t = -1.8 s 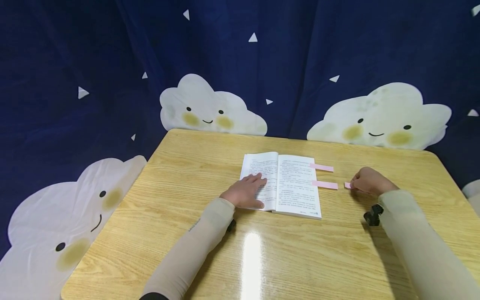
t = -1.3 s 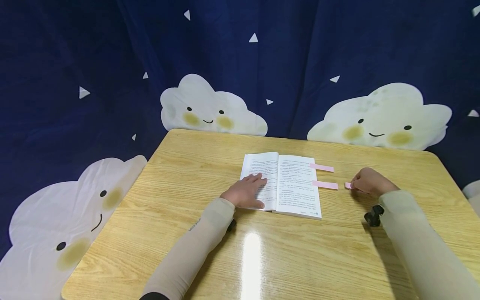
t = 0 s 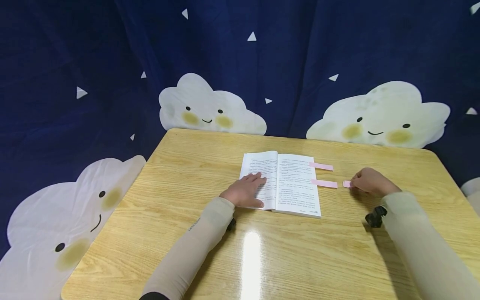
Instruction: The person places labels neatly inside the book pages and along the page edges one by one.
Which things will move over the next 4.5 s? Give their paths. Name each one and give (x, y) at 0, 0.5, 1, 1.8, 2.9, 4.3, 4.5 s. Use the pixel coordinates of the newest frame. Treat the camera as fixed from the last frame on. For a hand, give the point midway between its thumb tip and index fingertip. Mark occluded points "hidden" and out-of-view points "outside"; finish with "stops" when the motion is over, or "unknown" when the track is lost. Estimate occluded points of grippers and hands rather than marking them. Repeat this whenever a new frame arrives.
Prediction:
pink sticky label: (347, 184) (345, 189) (328, 195) (317, 203) stops
right hand: (354, 187) (348, 189) (332, 195) (320, 203) (320, 204) (320, 207) (323, 207)

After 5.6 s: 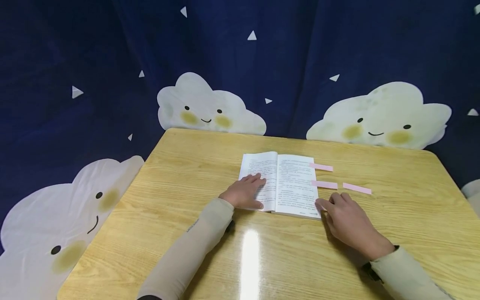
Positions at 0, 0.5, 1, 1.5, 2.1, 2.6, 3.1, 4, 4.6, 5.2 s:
pink sticky label: (319, 206) (322, 207) (320, 205) (321, 205) (321, 199) (323, 191) (329, 187) (264, 166) (240, 180) (240, 178)
right hand: (324, 209) (323, 207) (322, 201) (322, 200) (321, 192) (322, 182) (331, 177) (285, 172) (277, 174) (277, 174)

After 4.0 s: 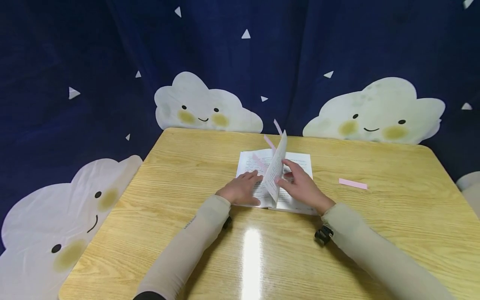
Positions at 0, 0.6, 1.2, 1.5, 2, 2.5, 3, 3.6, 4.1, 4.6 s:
pink sticky label: (259, 163) (236, 177) (236, 175) (237, 175) (231, 182) (222, 186) stops
left hand: (264, 189) (263, 186) (256, 181) (249, 174) (229, 162) (268, 186) (274, 184) (270, 183) (267, 186) (265, 188)
right hand: (281, 169) (274, 171) (273, 171) (271, 171) (269, 172) (269, 174) (276, 178) (279, 190) stops

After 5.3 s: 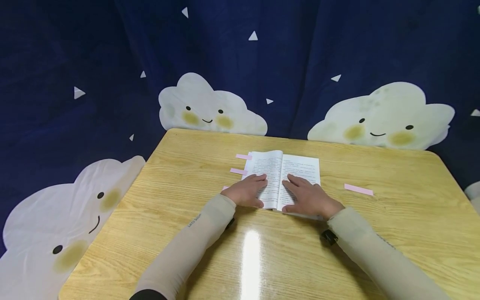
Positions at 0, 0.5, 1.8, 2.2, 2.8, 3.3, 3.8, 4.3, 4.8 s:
right hand: (285, 194) (302, 184) (361, 183) (361, 189) stops

